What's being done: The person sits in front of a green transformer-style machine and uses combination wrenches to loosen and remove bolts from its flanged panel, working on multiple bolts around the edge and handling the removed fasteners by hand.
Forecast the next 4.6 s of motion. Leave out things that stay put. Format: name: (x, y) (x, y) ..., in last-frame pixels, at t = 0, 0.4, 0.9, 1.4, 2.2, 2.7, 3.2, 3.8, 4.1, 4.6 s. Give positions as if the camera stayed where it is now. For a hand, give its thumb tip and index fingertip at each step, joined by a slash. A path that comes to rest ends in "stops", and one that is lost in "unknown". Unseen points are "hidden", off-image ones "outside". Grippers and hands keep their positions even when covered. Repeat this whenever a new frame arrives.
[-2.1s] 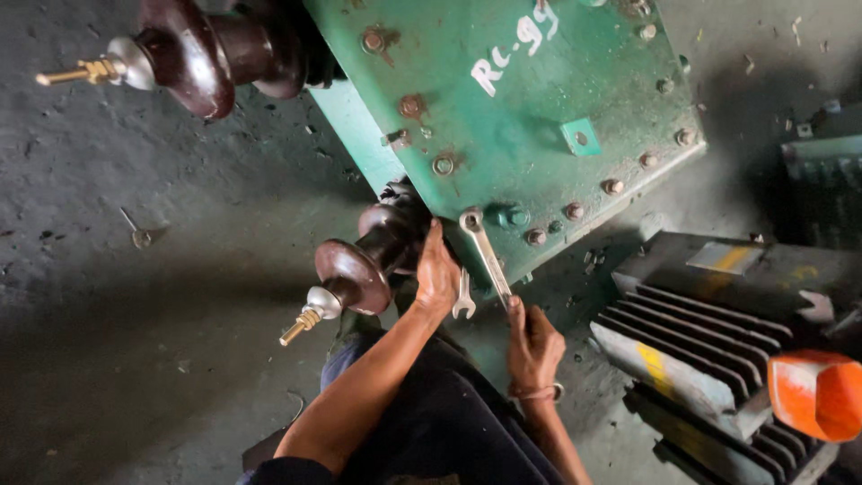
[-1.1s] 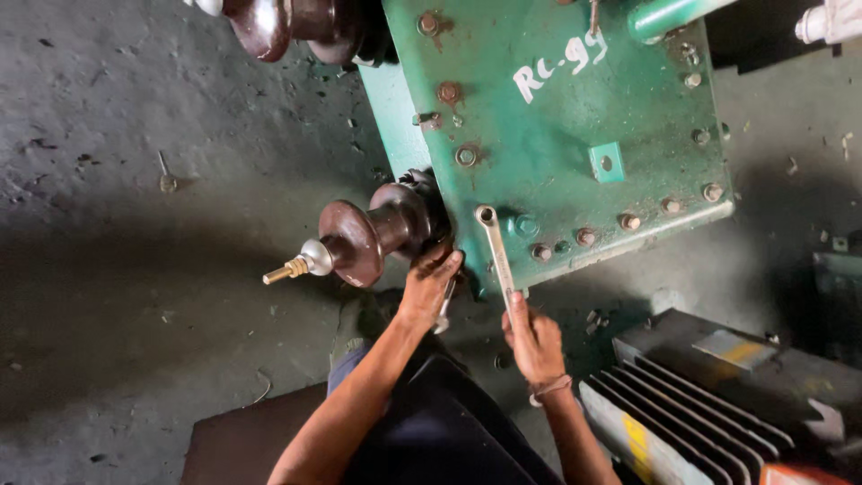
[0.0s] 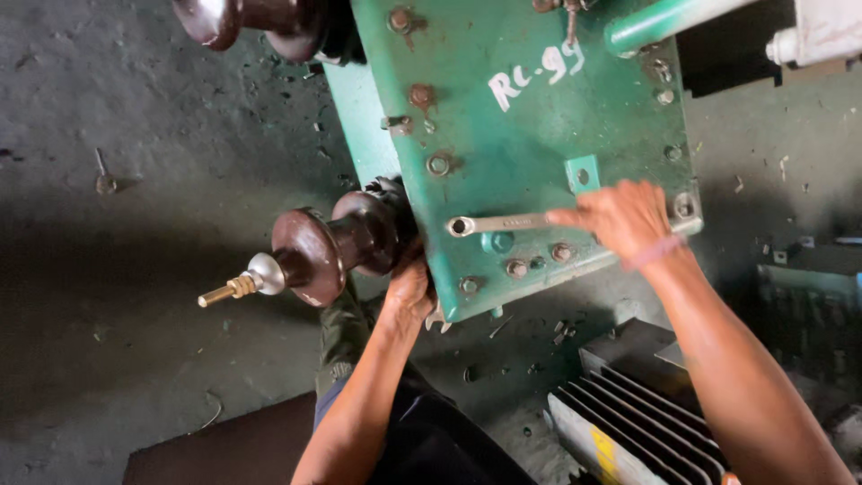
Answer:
long silver double ring wrench: (566, 218) (512, 320) (405, 311) (586, 239) (546, 312) (448, 324) (569, 251) (434, 321) (536, 291) (466, 326)
left hand: (438, 245)/(444, 230) (443, 241)/(448, 227) (440, 241)/(445, 230) (440, 244)/(447, 230) (455, 252)/(458, 234) (444, 251)/(448, 237) (444, 241)/(449, 221) (435, 236)/(441, 227) stops
right hand: (554, 227)/(603, 240) (514, 320)/(504, 348) (420, 308)/(396, 318) (593, 265)/(645, 261) (547, 326)/(549, 341) (457, 325)/(435, 345) (564, 258)/(592, 285) (443, 324)/(419, 343) (520, 288)/(525, 320) (476, 331)/(457, 350)

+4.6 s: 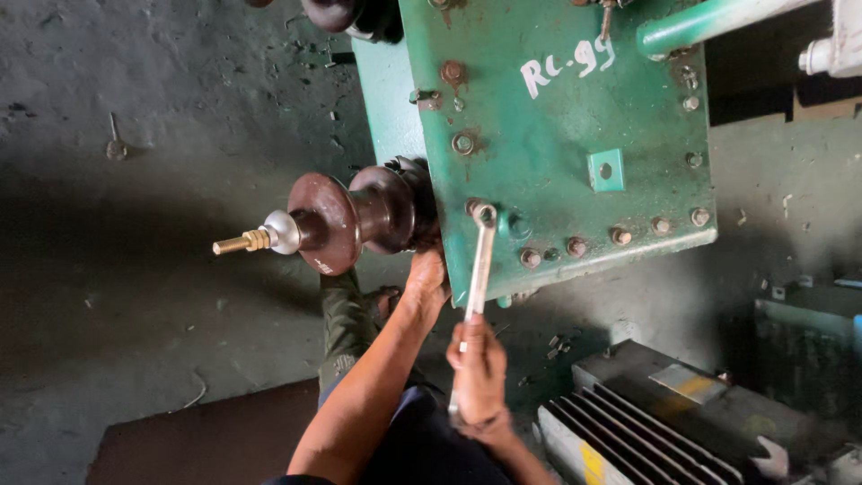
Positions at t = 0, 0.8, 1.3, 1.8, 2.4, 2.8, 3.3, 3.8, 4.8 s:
long silver double ring wrench: (471, 317) (405, 296) (581, 253) (465, 325) (391, 257) (426, 299) (392, 287) (589, 253) (496, 319)
left hand: (447, 224)/(458, 218) (451, 237)/(456, 215) (459, 223)/(468, 212) (450, 223)/(462, 216) (425, 258)/(429, 244) (438, 246)/(443, 232) (442, 248)/(447, 232) (457, 235)/(462, 216) (471, 231)/(474, 220)
right hand: (482, 322)/(461, 341) (421, 287)/(397, 295) (573, 260)/(592, 282) (470, 330)/(447, 347) (403, 252)/(381, 246) (426, 285)/(416, 292) (402, 286)/(399, 281) (578, 255)/(611, 288) (508, 319)/(493, 357)

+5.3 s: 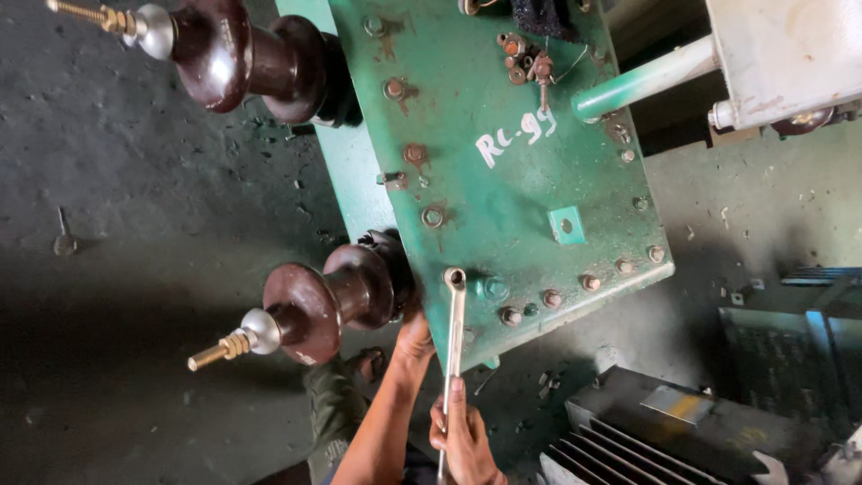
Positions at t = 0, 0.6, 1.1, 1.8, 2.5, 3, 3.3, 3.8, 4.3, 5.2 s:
long silver double ring wrench: (451, 380) (468, 381) (417, 381) (500, 369) (555, 279) (530, 314) (559, 270) (516, 356) (552, 257) (485, 249)
small silver open-end wrench: hidden (437, 361) (440, 356) (444, 349) (448, 341) (447, 340) (437, 346) (440, 362) hidden hidden
rusty hex bolt: (457, 278) (458, 272) (460, 272) (464, 266) (479, 241) (481, 244) (483, 239) (461, 275) (449, 276) (449, 276)
left hand: (450, 290)/(451, 278) (433, 306)/(435, 286) (436, 289)/(439, 276) (439, 295)/(443, 279) (438, 265)/(445, 251) (449, 266)/(449, 245) (436, 277)/(440, 267) (438, 289)/(438, 276) (446, 283)/(456, 278) (427, 276)/(443, 275)
right hand: (470, 386)/(450, 425) (478, 384)/(460, 420) (430, 383)/(402, 393) (505, 363)/(493, 393) (560, 252)/(571, 274) (513, 289)/(512, 313) (566, 249)/(562, 258) (513, 350)/(510, 380) (549, 263)/(562, 278) (435, 274)/(454, 287)

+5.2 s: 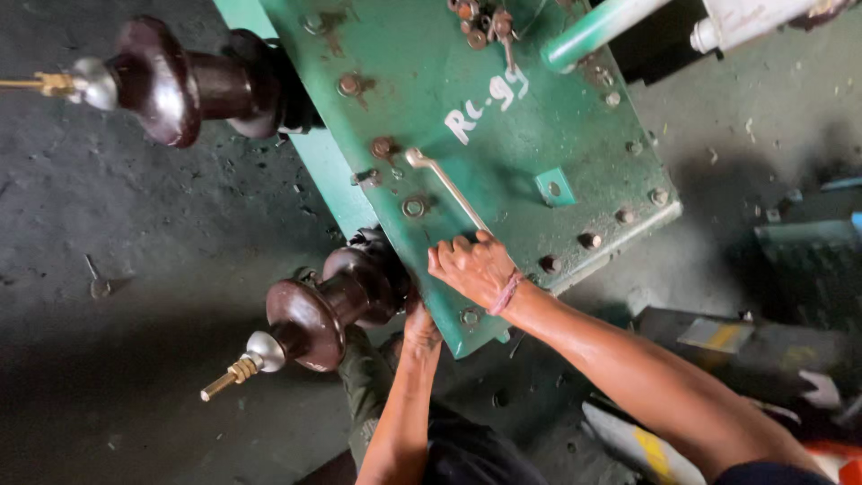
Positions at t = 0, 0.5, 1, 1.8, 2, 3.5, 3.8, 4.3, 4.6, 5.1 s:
long silver double ring wrench: (478, 222) (476, 220) (475, 217) (519, 326) (471, 365) (551, 249) (537, 292) (505, 321) (509, 327) (530, 302)
small silver open-end wrench: hidden hidden (458, 347) (443, 337) (444, 348) (437, 337) (459, 344) hidden hidden hidden
left hand: (427, 259)/(444, 254) (430, 266)/(443, 261) (428, 279)/(444, 267) (436, 290)/(435, 265) (422, 280)/(427, 265) (420, 277)/(425, 264) (426, 283)/(431, 273) (426, 261)/(438, 253) (425, 264)/(440, 259) (445, 268)/(447, 265)
right hand: (433, 256)/(454, 266) (432, 256)/(455, 267) (438, 262)/(467, 244) (512, 317)/(516, 343) (481, 353)/(460, 373) (522, 259)/(568, 266) (516, 290)/(554, 318) (505, 324)/(506, 335) (505, 329)/(502, 336) (524, 305)/(537, 313)

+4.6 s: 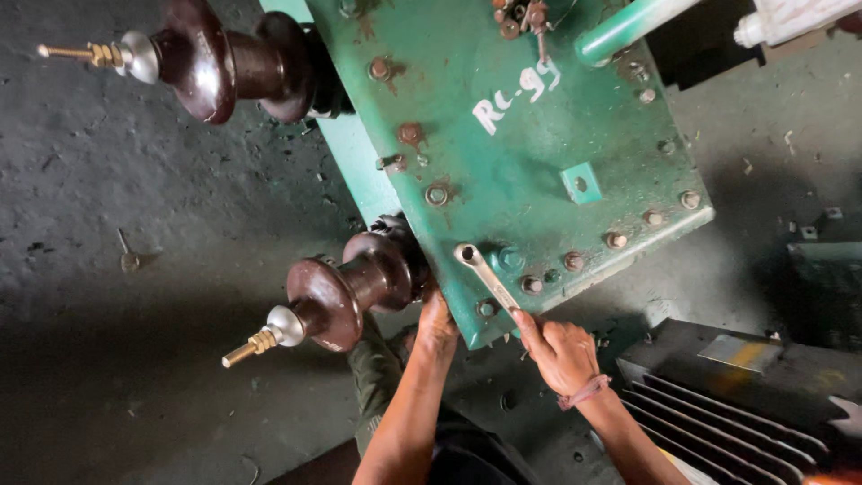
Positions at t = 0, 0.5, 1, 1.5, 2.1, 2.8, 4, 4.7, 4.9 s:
long silver double ring wrench: (525, 323) (548, 299) (545, 304) (541, 303) (542, 301) (538, 205) (523, 216) stops
small silver open-end wrench: hidden hidden hidden (502, 344) (510, 339) (446, 330) hidden (485, 348) (484, 349)
left hand: (444, 256)/(459, 253) (464, 261)/(466, 259) (453, 268)/(465, 260) (456, 267)/(468, 262) (452, 264)/(464, 258) (434, 293)/(439, 281) (446, 265)/(458, 253) stops
right hand: (521, 325)/(518, 333) (542, 302)/(555, 312) (536, 301)/(553, 320) (535, 302)/(553, 320) (538, 300)/(555, 323) (534, 231)/(550, 222) (457, 260)/(474, 247) stops

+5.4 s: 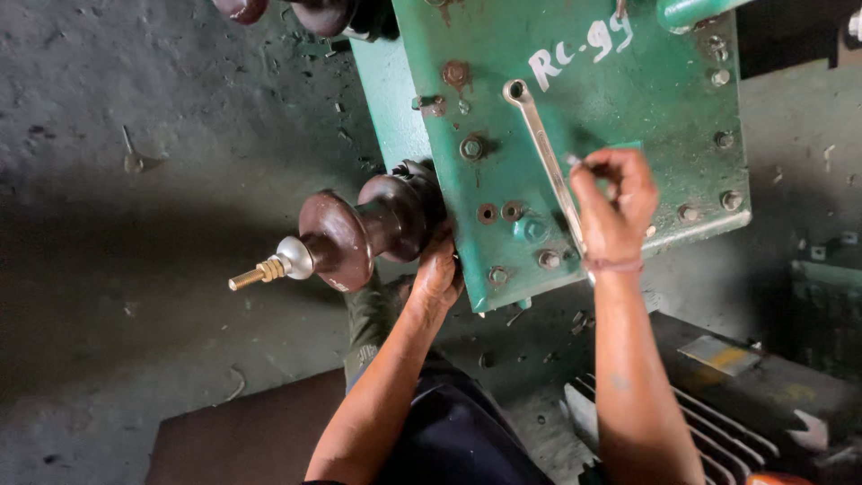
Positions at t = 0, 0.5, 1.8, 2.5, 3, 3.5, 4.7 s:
small silver open-end wrench: (481, 314) (479, 321) (456, 327) (452, 316) (454, 322) (461, 331) (475, 319)
rusty hex bolt: (576, 163) (573, 139) stops
dark flat washer: (513, 212) (506, 217) (492, 218) stops
steel hex bolt: hidden hidden (617, 56) (623, 65) (622, 104) (619, 99) (501, 220)
rusty flat washer: hidden hidden hidden hidden (633, 101) (625, 94) (623, 82)
left hand: (460, 228)/(471, 216) (456, 237)/(464, 228) (450, 271)/(463, 263) (443, 263)/(460, 253) (448, 256)/(460, 246) (453, 258)/(459, 247) (474, 248)/(481, 235)
right hand: (573, 165)/(589, 157) (506, 221)/(526, 202) (608, 71)/(629, 57) (615, 76)/(634, 60) (619, 113)/(651, 86) (614, 106)/(633, 96) (503, 229)/(513, 214)

